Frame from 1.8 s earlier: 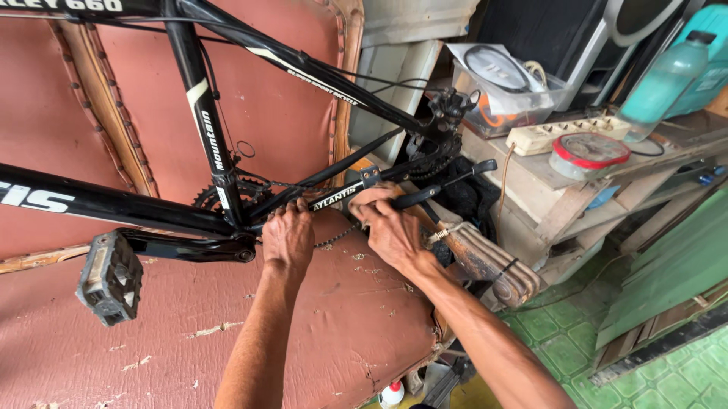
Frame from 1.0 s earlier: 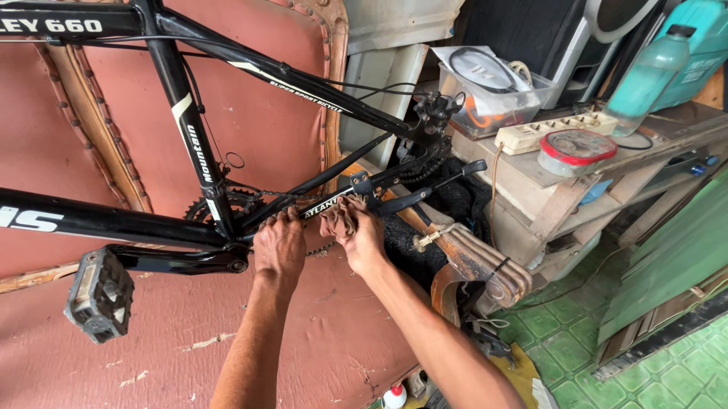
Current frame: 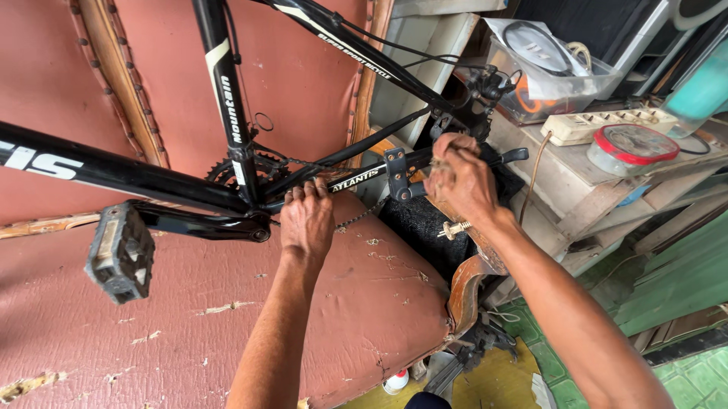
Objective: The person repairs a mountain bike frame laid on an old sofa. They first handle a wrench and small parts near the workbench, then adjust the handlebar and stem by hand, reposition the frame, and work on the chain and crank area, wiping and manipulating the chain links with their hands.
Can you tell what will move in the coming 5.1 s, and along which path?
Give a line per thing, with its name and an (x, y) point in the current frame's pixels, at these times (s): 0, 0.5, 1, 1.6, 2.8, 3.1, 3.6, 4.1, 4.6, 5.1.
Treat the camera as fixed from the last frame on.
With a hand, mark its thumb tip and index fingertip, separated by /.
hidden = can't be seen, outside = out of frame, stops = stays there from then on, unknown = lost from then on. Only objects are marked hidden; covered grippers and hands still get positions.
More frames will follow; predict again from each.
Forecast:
dirty brown rag: (450, 159) (439, 156) (433, 156) (431, 158) (436, 157) stops
left hand: (318, 209)/(313, 178) (314, 209)/(308, 173) (337, 286)/(320, 249) (332, 290)/(312, 263) (336, 291)/(314, 264) (338, 291)/(315, 264) stops
right hand: (448, 168)/(436, 162) (436, 175)/(430, 167) (426, 178)/(422, 170) (421, 176)/(414, 164) (429, 178)/(423, 166) (430, 179)/(425, 167) (433, 178)/(429, 171) (430, 180)/(428, 168) stops

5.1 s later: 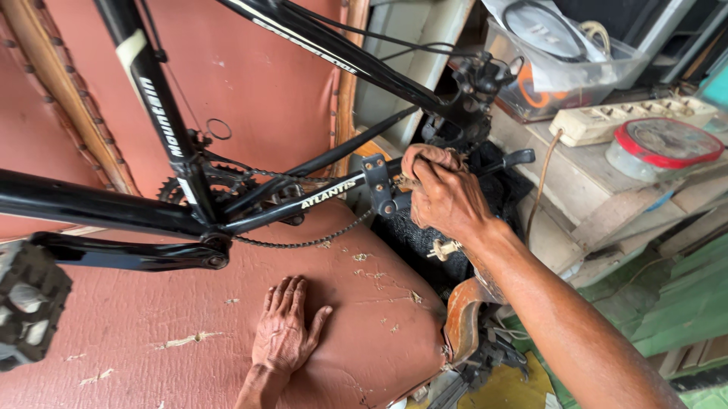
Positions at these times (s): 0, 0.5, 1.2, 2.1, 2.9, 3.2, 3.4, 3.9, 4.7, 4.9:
dirty brown rag: (428, 160) (430, 162) (431, 164) (432, 162) (425, 148) (424, 145) (381, 159) (265, 211) (239, 274) (240, 256)
left hand: (326, 308)/(300, 278) (328, 306)/(301, 277) (329, 305)/(302, 278) (330, 305)/(302, 278) (299, 287)/(288, 276) (242, 278)/(230, 246) (203, 269)/(203, 224) (214, 246)/(217, 238) (206, 256)/(209, 245) (204, 249)/(206, 244)
right hand: (422, 185)/(415, 169) (422, 185)/(418, 167) (426, 182)/(421, 168) (430, 184)/(424, 166) (425, 171)/(416, 146) (426, 168)/(416, 144) (383, 180)/(374, 164) (240, 210)/(239, 210) (241, 252)/(231, 250) (237, 234)/(236, 229)

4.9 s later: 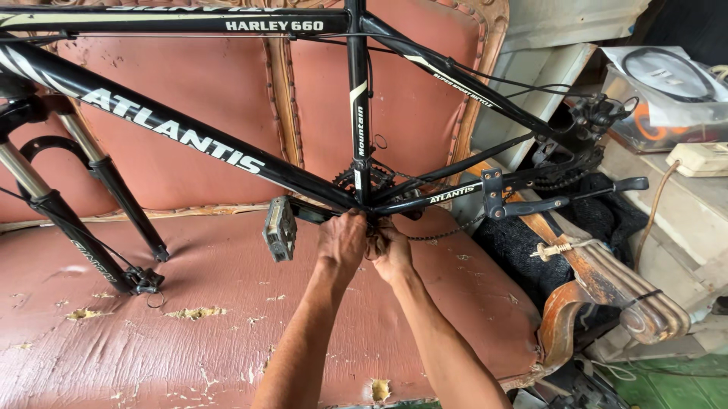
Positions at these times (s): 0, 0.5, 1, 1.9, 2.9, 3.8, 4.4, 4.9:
dirty brown rag: (377, 240) (392, 253) (391, 225) (395, 230) (406, 220) (423, 199) (423, 198) (414, 218)
right hand: (376, 223)/(378, 218) (401, 242)/(386, 236) (406, 215)/(402, 207) (410, 226)/(404, 212) (408, 211)/(402, 189) (419, 212)/(412, 198) (422, 213)/(415, 197) (409, 206)/(412, 200)

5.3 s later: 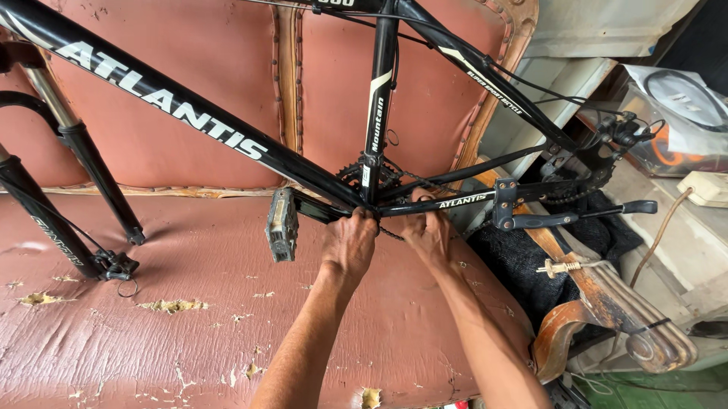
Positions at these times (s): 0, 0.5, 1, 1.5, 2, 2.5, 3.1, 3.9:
dirty brown rag: (417, 216) (409, 233) (433, 230) (425, 230) (427, 229) (419, 234) (439, 200) (453, 191)
right hand: (418, 215)/(415, 195) (414, 215)/(412, 198) (448, 208)/(439, 205) (440, 212)/(424, 204) (443, 215)/(430, 203) (428, 221)/(423, 208) (426, 197)/(441, 172) (448, 199)/(461, 176)

